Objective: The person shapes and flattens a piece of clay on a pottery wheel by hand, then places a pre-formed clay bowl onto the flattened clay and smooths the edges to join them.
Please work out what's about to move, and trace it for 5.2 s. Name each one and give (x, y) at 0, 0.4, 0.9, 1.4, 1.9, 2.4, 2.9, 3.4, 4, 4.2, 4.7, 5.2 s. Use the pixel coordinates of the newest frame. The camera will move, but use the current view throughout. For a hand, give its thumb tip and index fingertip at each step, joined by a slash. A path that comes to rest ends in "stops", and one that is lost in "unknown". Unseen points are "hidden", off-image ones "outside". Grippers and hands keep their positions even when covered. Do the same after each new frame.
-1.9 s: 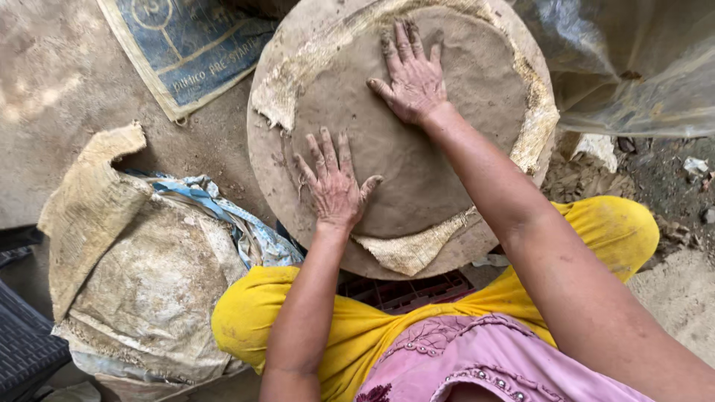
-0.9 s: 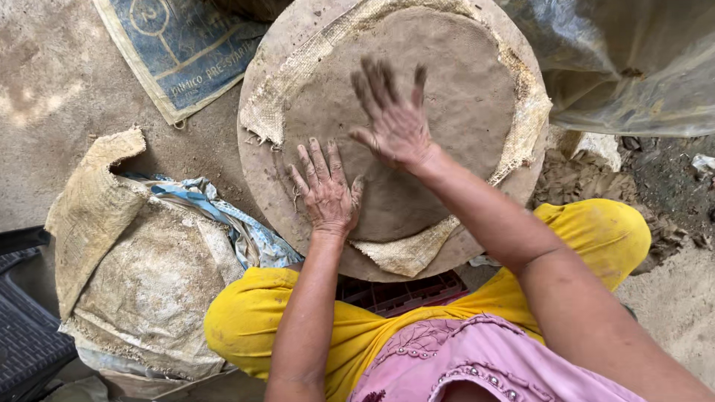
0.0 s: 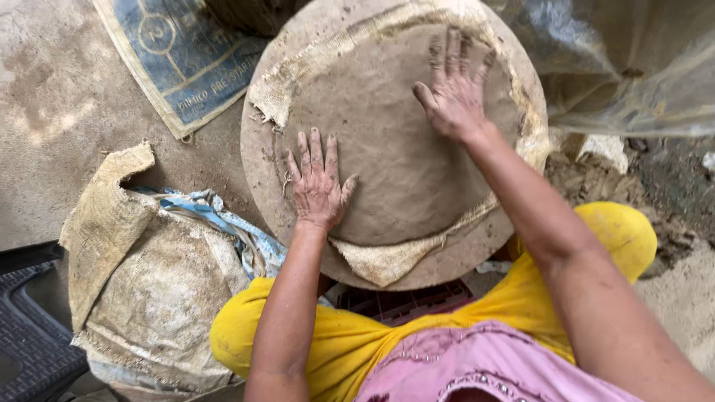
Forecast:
flat round clay slab: (397, 134) (403, 133) (401, 146) (406, 145) (410, 131) (403, 118) (397, 120) (390, 107) (390, 123) (388, 123) (380, 119) (392, 97)
round pottery wheel: (394, 136) (397, 138) (394, 148) (395, 146) (400, 134) (392, 123) (396, 123) (396, 106) (393, 125) (382, 103) stops
left hand: (357, 178)/(329, 136) (357, 172)/(338, 127) (356, 174)/(339, 127) (359, 174)/(342, 120) (399, 120)/(375, 73) (433, 100)/(407, 54) (442, 149)/(418, 109) (477, 177)/(454, 130) (371, 127)/(324, 93) (378, 137)/(332, 100) (208, 187)/(184, 169) (274, 205)/(270, 183)
right hand: (412, 82)/(440, 31) (368, 156)/(394, 95) (390, 171)/(402, 120) (423, 130)/(447, 76) (430, 107)/(449, 65) (431, 119)/(448, 78) (452, 101)/(471, 62) (456, 101)/(473, 68) (385, 179)/(390, 129) (400, 135)/(417, 90) (396, 120)/(421, 78) (407, 103)/(430, 62)

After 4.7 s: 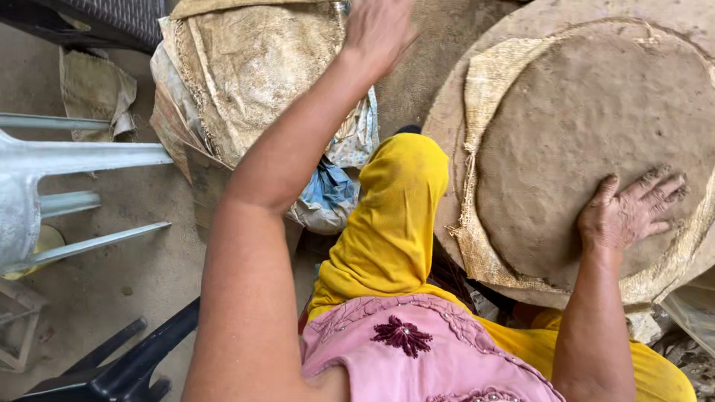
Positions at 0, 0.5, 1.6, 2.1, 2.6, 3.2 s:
flat round clay slab: (592, 154) (615, 149) (606, 141) (602, 142) (590, 131) (588, 137)
bundle of woven sacking and blue cloth: (263, 84) (263, 84) hidden (271, 98) (202, 128) (216, 134)
left hand: (409, 40)/(416, 4) (395, 107)/(413, 88) unknown
right hand: (611, 172)/(669, 165) (627, 168)/(683, 162) (630, 156)/(694, 146) (620, 159)/(680, 151) (627, 145)/(682, 137) (633, 161)/(689, 151)

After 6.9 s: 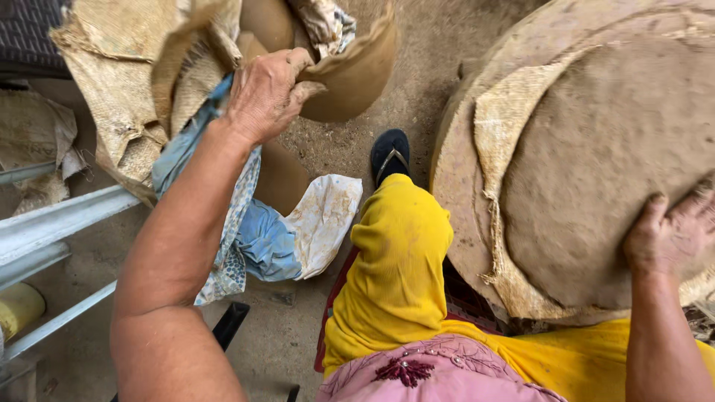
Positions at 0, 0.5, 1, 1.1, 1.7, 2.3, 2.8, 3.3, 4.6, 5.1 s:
flat round clay slab: (620, 170) (658, 287) stops
round pottery wheel: (603, 159) (603, 159) (603, 159) (603, 159) (603, 159) (603, 159) (603, 159) (603, 159) (608, 205) (635, 256)
scalloped clay half bowl: (335, 67) (668, 256) outside outside outside outside outside outside (662, 317) (662, 317)
bundle of woven sacking and blue cloth: (168, 117) (168, 117) (168, 117) (168, 117) (242, 115) (265, 114) (219, 41) stops
left hand: (319, 89)/(305, 72) (712, 344)/outside outside outside (338, 130)/(333, 128) (342, 202)/(327, 189) (591, 291)/(580, 213) outside (515, 239)/(499, 188) (550, 145)/(533, 93)
right hand: (655, 195)/(703, 186) outside unknown

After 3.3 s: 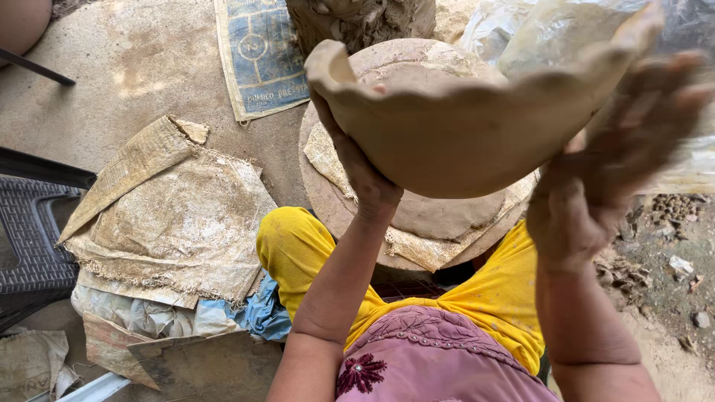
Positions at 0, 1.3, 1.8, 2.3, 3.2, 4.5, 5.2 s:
scalloped clay half bowl: (475, 117) (430, 166) (430, 166) (414, 172) (414, 175) (407, 183) (410, 182)
left hand: (335, 137)/(322, 92) (373, 198)/(345, 179) (319, 136)/(309, 124) (355, 153)/(348, 139) (375, 177)/(350, 159) stops
right hand: (567, 161)/(571, 102) (522, 150)/(523, 132) (516, 153)/(501, 147) (486, 167)/(490, 159) (467, 167)/(474, 159) (461, 182)/(452, 179) (457, 185)/(455, 179)

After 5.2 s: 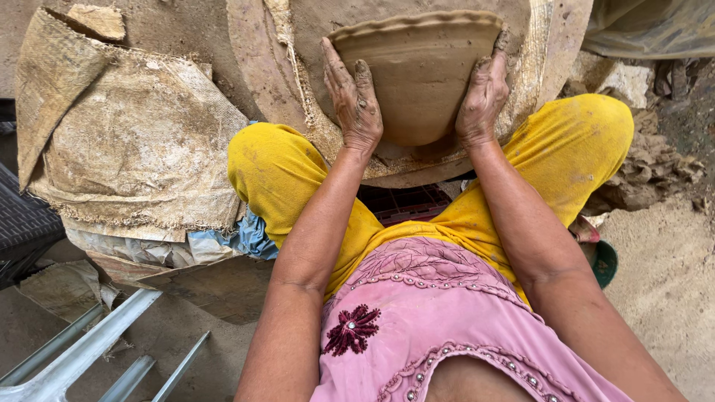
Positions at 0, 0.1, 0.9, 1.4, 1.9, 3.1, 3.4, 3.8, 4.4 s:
scalloped clay half bowl: (419, 76) (420, 77) (417, 71) (427, 58) (427, 58) (433, 50) (430, 54) (422, 36) (423, 52)
left hand: (359, 67)/(324, 41) (360, 68)/(325, 41) (335, 53)/(320, 22) (380, 60)/(348, 22) (382, 47)/(360, 1) (386, 45)/outside (385, 32)/outside (421, 89)/(395, 45) (421, 91)/(393, 46)
right hand: (487, 64)/(483, 48) (488, 67)/(481, 52) (497, 35)/(495, 30) (482, 42)/(517, 4) (510, 7)/outside (510, 2)/outside (506, 3)/outside (449, 74)/(482, 22) (451, 75)/(484, 22)

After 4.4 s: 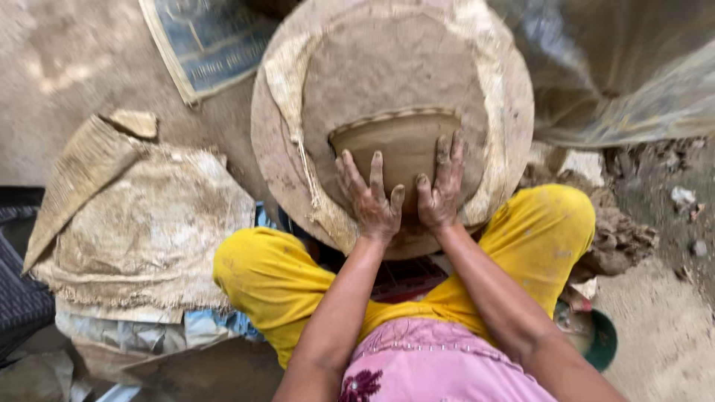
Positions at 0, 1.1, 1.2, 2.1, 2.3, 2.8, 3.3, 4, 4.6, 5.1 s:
flat round clay slab: (393, 100) (393, 100) (393, 100) (393, 100) (393, 100) (412, 110) (404, 116) (398, 126) (404, 110) (422, 92)
round pottery wheel: (392, 121) (392, 121) (392, 121) (400, 108) (400, 111) (406, 111) stops
scalloped clay half bowl: (398, 156) (401, 139) (400, 133) (407, 137) (410, 139) (413, 141) (406, 138) (402, 144) (402, 141) (414, 137)
left hand: (401, 181)/(377, 148) (383, 156)/(354, 124) (360, 142)/(329, 112) (423, 156)/(412, 119) (425, 156)/(415, 121) (426, 165)/(415, 126) (436, 177)/(423, 142) stops
right hand: (425, 169)/(447, 130) (451, 141)/(460, 111) (472, 114)/(481, 87) (494, 148)/(501, 130) (494, 141)/(500, 123) (484, 129)/(500, 110) (469, 132)/(493, 107) (460, 162)/(480, 145) (449, 201)/(466, 187) (428, 238)/(429, 235)

